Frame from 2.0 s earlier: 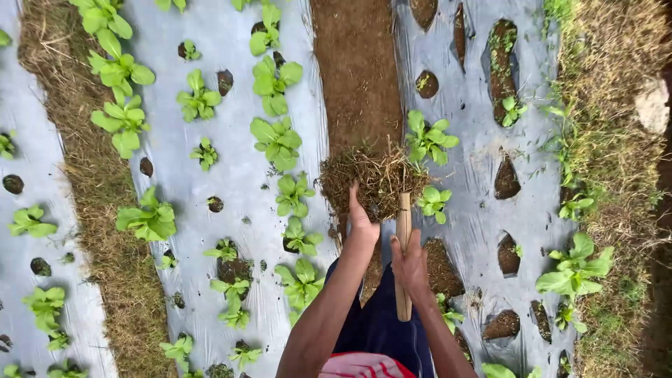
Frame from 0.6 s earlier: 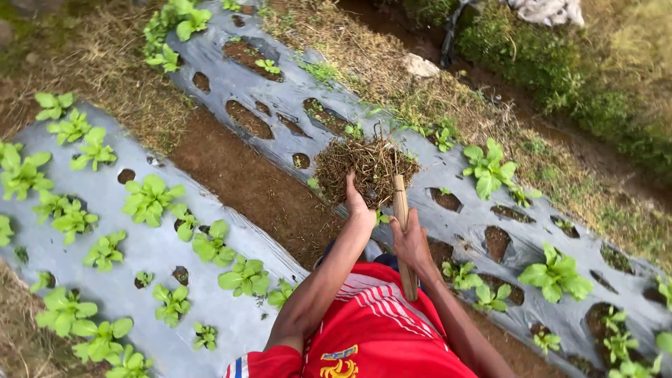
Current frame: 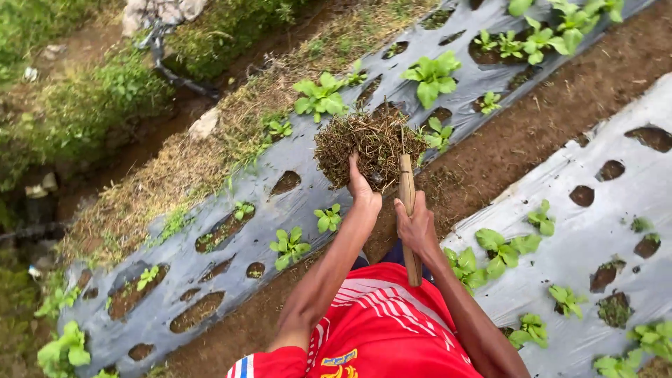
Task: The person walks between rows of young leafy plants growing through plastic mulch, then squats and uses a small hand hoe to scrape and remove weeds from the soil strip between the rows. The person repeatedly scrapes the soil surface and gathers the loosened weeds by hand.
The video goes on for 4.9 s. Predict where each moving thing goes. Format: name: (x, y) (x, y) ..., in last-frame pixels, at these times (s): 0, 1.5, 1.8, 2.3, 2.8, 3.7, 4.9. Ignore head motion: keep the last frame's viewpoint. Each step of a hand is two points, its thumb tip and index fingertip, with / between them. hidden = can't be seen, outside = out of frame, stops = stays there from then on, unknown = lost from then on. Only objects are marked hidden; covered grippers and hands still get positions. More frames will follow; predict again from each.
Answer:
small hand hoe with wooden handle: (406, 184) outside outside outside outside outside outside
clump of dry weeds and soil: (368, 149) outside outside outside outside outside outside
left hand: (353, 152)/(359, 171) outside outside outside outside outside outside
right hand: (398, 201)/(402, 204) outside outside outside outside outside outside

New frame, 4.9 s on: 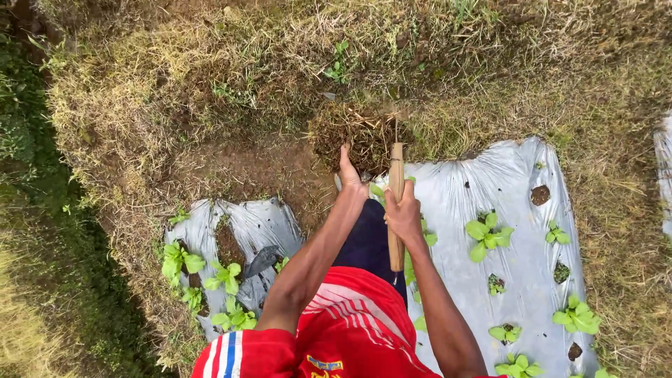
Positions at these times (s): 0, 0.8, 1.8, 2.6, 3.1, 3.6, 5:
small hand hoe with wooden handle: (397, 173) (356, 67) (349, 67) (335, 53) (352, 119) (351, 241) outside
clump of dry weeds and soil: (355, 138) (335, 48) (328, 19) (328, 19) hidden hidden hidden
left hand: (343, 142)/(352, 156) (327, 58)/(336, 75) (337, 35)/(322, 41) (324, 4)/(315, 13) (349, 71)/(349, 73) (382, 177)/(393, 178) outside
right hand: (388, 190)/(394, 192) (353, 79)/(359, 75) (338, 73)/(343, 78) (320, 56)/(325, 62) (335, 121)/(342, 127) (342, 234)/(349, 233) outside

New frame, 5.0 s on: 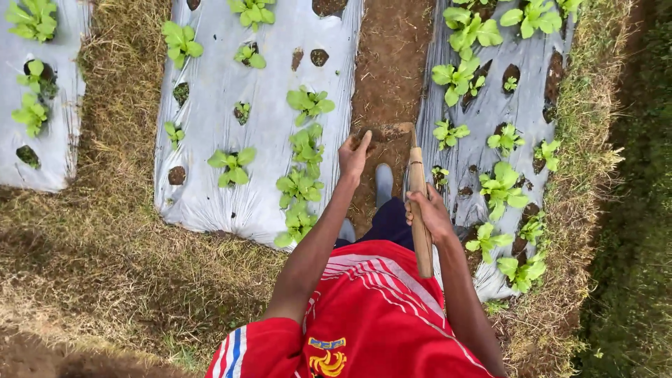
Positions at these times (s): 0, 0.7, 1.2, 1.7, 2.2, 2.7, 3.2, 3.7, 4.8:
small hand hoe with wooden handle: (418, 178) outside outside outside outside outside outside outside outside
left hand: (370, 133)/(366, 134) outside outside outside outside outside outside outside outside
right hand: (408, 195)/(411, 184) outside outside outside outside outside outside outside outside

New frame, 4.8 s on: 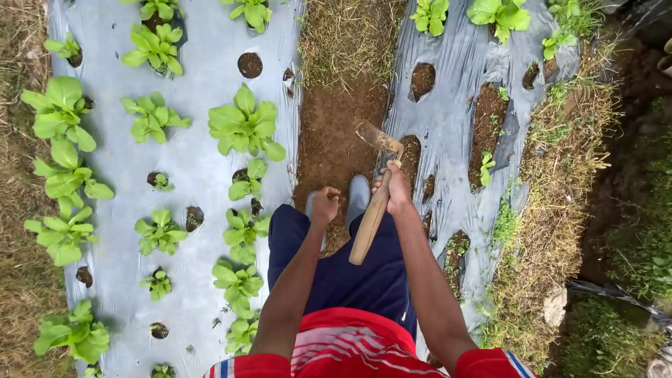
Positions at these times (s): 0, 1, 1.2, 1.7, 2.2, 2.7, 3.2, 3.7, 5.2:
small hand hoe with wooden handle: (384, 184) (360, 115) (353, 105) (349, 100) (353, 94) (356, 97) (351, 97) (350, 96) (342, 103)
small tuft of green grass: hidden hidden hidden (321, 73) (331, 83) (332, 83) (327, 81) hidden hidden
left hand: (335, 198)/(339, 194) (356, 90)/(359, 93) (355, 86)/(359, 85) (327, 82)/(325, 74) (333, 92)/(335, 99) (334, 90)/(336, 102) (335, 94)/(333, 97) (340, 66)/(333, 62) (349, 60)/(348, 73)
right hand: (388, 162)/(382, 171) (363, 104)/(361, 109) (353, 97)/(351, 102) (349, 91)/(348, 95) (350, 88)/(353, 90) (357, 91)/(354, 94) (349, 91)/(349, 97) (347, 90)/(346, 98) (348, 84)/(347, 90)

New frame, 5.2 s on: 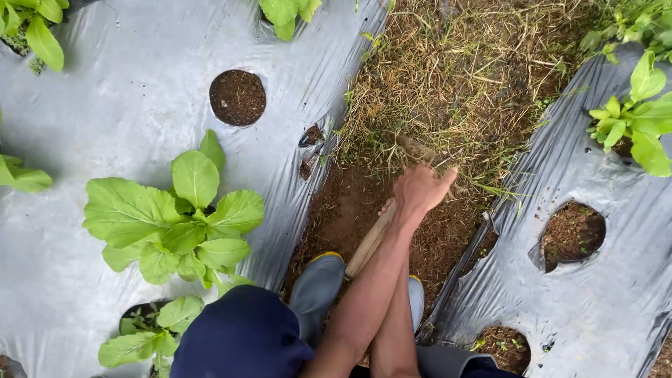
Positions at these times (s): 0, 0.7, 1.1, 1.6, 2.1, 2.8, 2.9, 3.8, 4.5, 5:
small hand hoe with wooden handle: (391, 212) (413, 210) (422, 215) (425, 214) (428, 215) (418, 215) stops
left hand: (449, 169)/(437, 190) (386, 166)/(378, 156) (391, 170)/(390, 180) (389, 173)/(392, 182) (390, 175)/(391, 182) (390, 174)/(392, 185) (391, 174)/(391, 185) (385, 173)/(388, 184) (382, 170)/(385, 180) (386, 179)/(378, 163)
right hand: (413, 187)/(405, 193) (416, 197)/(407, 204) (425, 202)/(417, 209) (426, 203)/(421, 209) (425, 205)/(420, 210) (413, 206)/(410, 208) (421, 204)/(418, 208) (420, 206)/(418, 208) (415, 207)/(414, 207) (412, 208)/(412, 209)

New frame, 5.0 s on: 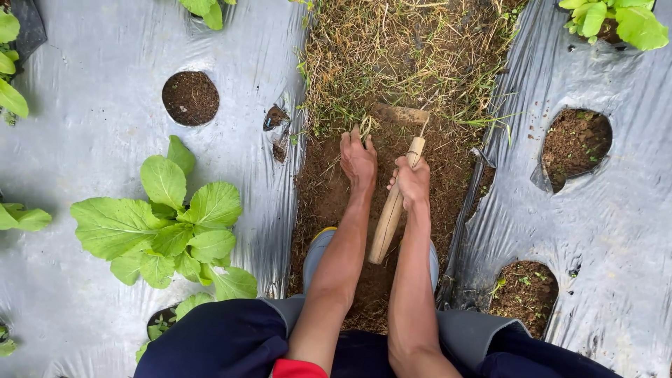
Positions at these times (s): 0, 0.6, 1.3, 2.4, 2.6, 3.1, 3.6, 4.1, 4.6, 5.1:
small hand hoe with wooden handle: (410, 165) (406, 162) (413, 160) (407, 163) (406, 161) (408, 162) (401, 172) (420, 173) (412, 171) (396, 176)
small tuft of green grass: (366, 126) (362, 124) (360, 125) (359, 126) (360, 126) (358, 129) (335, 142) (331, 161) (326, 182) (326, 182)
left hand: (368, 139)/(356, 125) (363, 135)/(357, 134) (358, 141)/(366, 147) (360, 140)/(370, 146) (360, 141)/(370, 146) (356, 141)/(367, 147) (331, 150)/(339, 158) (372, 133)/(369, 116) (377, 136)/(369, 125) (367, 136)/(367, 133)
right hand: (398, 160)/(399, 161) (402, 155)/(403, 157) (404, 154)/(406, 157) (399, 158)/(400, 160) (398, 158)/(400, 159) (400, 159)/(401, 158) (391, 164)/(393, 169) (418, 158)/(413, 169) (406, 158)/(403, 170) (392, 163)/(388, 175)

